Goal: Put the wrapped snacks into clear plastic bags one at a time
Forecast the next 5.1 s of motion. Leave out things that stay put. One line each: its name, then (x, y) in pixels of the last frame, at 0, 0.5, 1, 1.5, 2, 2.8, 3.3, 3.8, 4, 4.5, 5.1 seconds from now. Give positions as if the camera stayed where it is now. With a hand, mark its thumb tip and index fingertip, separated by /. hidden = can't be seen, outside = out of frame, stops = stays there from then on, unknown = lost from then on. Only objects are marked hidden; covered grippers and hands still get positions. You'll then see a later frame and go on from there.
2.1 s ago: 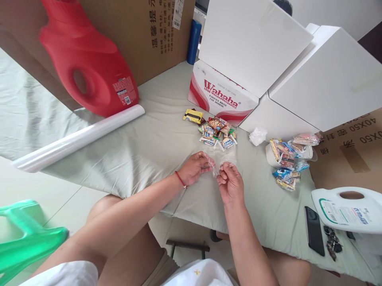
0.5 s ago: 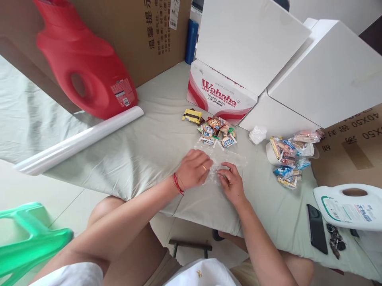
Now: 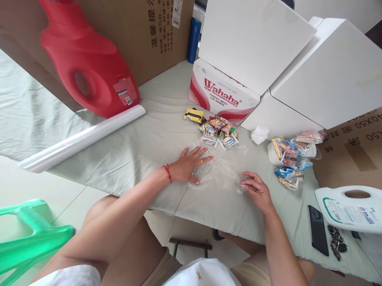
clear plastic bag: (221, 168) (224, 169) (222, 169) (223, 171) (220, 171) (224, 176) (213, 191) stops
white and blue snack packets: (209, 131) (209, 131) (209, 131) (209, 131) (209, 131) (209, 131) (209, 131) (222, 126) (235, 126) (225, 126) (214, 127)
left hand: (199, 182)/(212, 158) (201, 182)/(211, 157) (203, 156)/(205, 156) (208, 159)/(209, 158) (202, 159)/(206, 152) (215, 161)/(216, 158) (215, 170)/(213, 156) stops
right hand: (243, 185)/(240, 184) (262, 185)/(254, 182) (189, 206)/(186, 193) (203, 192)/(197, 190) (218, 186)/(211, 186) (180, 206)/(181, 188) (214, 161)/(208, 161) (225, 121)/(222, 121) (238, 121)/(235, 122) (206, 138)/(209, 127) (217, 131)/(214, 124)

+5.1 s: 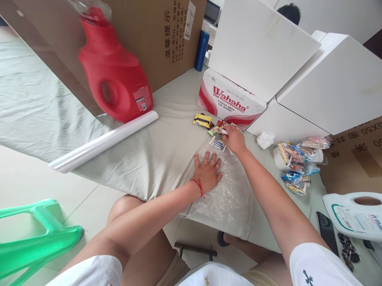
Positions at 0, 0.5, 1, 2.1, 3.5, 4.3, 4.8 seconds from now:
clear plastic bag: (222, 192) (221, 191) (221, 192) (221, 183) (222, 184) (222, 164) (222, 164)
white and blue snack packets: (223, 131) (243, 168) (234, 172) (219, 179) (223, 173) stops
right hand: (225, 135)/(222, 128) (247, 170)/(249, 167) (237, 172)/(241, 173) (216, 186)/(218, 169) (240, 209)/(235, 209) (238, 164)/(238, 168) (243, 169)/(243, 170)

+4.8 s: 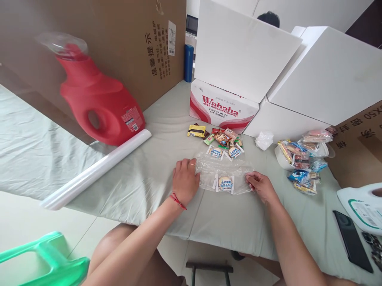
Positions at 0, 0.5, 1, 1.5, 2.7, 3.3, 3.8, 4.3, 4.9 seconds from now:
clear plastic bag: (222, 174) (227, 176) (227, 176) (225, 183) (219, 183) (223, 183) (226, 182) (234, 183) (239, 184)
left hand: (196, 171)/(196, 162) (217, 184)/(225, 177) (217, 181)/(225, 178) (213, 182)/(221, 182) (194, 177)/(196, 176) (204, 187)/(200, 181) (213, 182)/(208, 178) (224, 183)/(231, 182) (231, 183)/(232, 176)
right hand: (245, 176)/(245, 177) (255, 175)/(254, 176) (224, 162)/(224, 159) (226, 185)/(224, 187) (226, 190)/(214, 190) (220, 200)/(213, 199) (221, 197)/(212, 189) (233, 195)/(226, 192) (241, 180)/(244, 182)

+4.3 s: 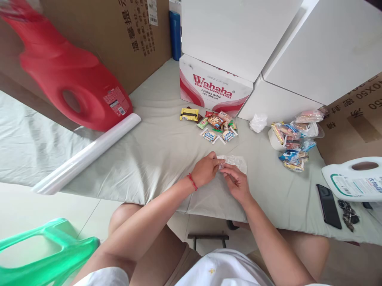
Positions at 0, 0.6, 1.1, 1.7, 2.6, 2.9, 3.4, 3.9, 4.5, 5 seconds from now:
clear plastic bag: (228, 164) (232, 165) (222, 160) (212, 159) (213, 158) (218, 165) (227, 172) (230, 171) (221, 181) (254, 180)
white and blue snack packets: (221, 166) (222, 164) (222, 162) (212, 160) (214, 159) (218, 165) (226, 172) (229, 172) (219, 183) (255, 180)
left hand: (218, 165)/(225, 164) (225, 164)/(226, 158) (219, 167)/(222, 164) (204, 147)/(201, 140) (207, 165)/(216, 157) (215, 165)/(221, 160) (223, 170)/(225, 164) (232, 178)/(228, 173) (226, 170)/(224, 168) (221, 176)/(225, 172)
right hand: (227, 174)/(220, 172) (235, 161)/(237, 163) (220, 156)/(221, 158) (213, 173)/(205, 160) (216, 177)/(216, 157) (219, 169)/(215, 156) (232, 170)/(226, 168) (238, 171)/(236, 168) (227, 176)/(223, 174) (263, 179)/(261, 182)

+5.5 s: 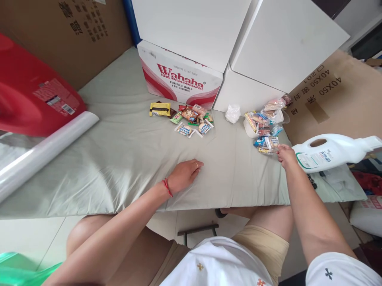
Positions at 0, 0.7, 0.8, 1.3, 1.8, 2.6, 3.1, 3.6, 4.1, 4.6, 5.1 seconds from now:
clear plastic bag: (233, 114) (233, 114) (233, 114) (231, 119) (197, 148) (194, 159) (205, 158) (203, 158) (210, 155) (201, 154) (209, 152)
left hand: (198, 169)/(204, 169) (184, 165)/(191, 168) (186, 166)/(192, 169) (195, 158)/(196, 159) (192, 154)/(188, 155) (185, 143)/(182, 151) (181, 139)/(191, 147) (199, 161)/(191, 153) (212, 174)/(208, 160) (182, 141)/(180, 138) (198, 154)/(199, 152)
right hand: (279, 145)/(279, 145) (239, 121)/(238, 121) (242, 111)/(242, 111) (232, 126)/(232, 129) (204, 153)/(207, 152) (215, 145)/(209, 146) (212, 148)/(214, 152) (214, 146)/(214, 150) (211, 150)/(215, 150) (214, 147)/(213, 149) (218, 146)/(217, 147)

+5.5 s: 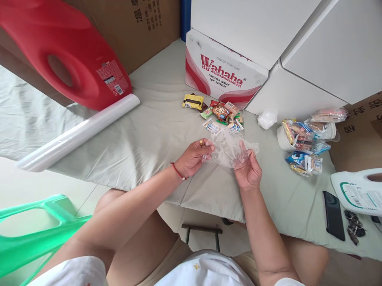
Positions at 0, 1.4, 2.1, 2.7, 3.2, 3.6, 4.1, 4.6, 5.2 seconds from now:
clear plastic bag: (229, 149) (227, 176) (227, 163) (216, 165) (210, 168) (209, 163) (209, 153) (212, 149) (222, 153)
left hand: (218, 149)/(211, 147) (222, 151)/(216, 153) (213, 142)/(208, 147) (210, 140)/(204, 147) (208, 142)/(203, 149) (198, 140)/(194, 146) (191, 136)/(188, 142) (191, 130)/(187, 127) (206, 148)/(208, 143)
right hand: (251, 152)/(249, 154) (229, 163)/(229, 161) (244, 157)/(238, 148) (246, 151)/(242, 152) (223, 160)/(224, 161) (236, 158)/(240, 159) (242, 151)/(245, 151) (245, 145)/(248, 145) (225, 159)/(236, 151)

